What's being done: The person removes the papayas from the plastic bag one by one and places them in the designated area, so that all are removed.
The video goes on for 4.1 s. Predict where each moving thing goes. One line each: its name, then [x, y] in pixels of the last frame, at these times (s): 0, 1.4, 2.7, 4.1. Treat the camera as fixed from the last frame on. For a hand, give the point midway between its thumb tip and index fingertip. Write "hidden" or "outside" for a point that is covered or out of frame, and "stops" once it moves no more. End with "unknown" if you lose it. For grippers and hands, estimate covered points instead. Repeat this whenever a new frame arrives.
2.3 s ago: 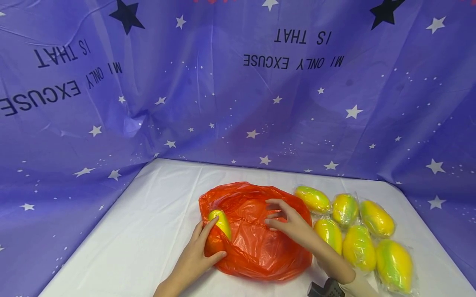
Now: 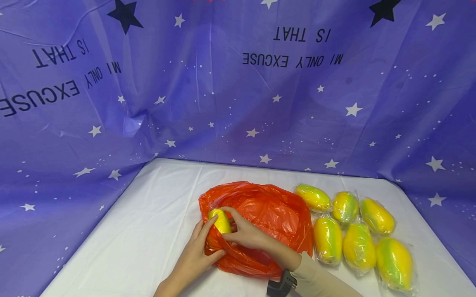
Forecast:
yellow-green papaya in clear wrap: [219, 224] [242, 219] [306, 208] [369, 213]
right hand: [218, 223] [244, 214] [313, 202] [383, 208]

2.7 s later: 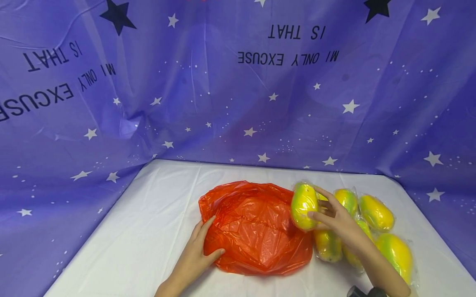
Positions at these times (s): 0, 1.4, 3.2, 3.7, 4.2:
yellow-green papaya in clear wrap: [304, 206] [367, 210] hidden hidden hidden
right hand: [311, 200] [381, 205] unknown

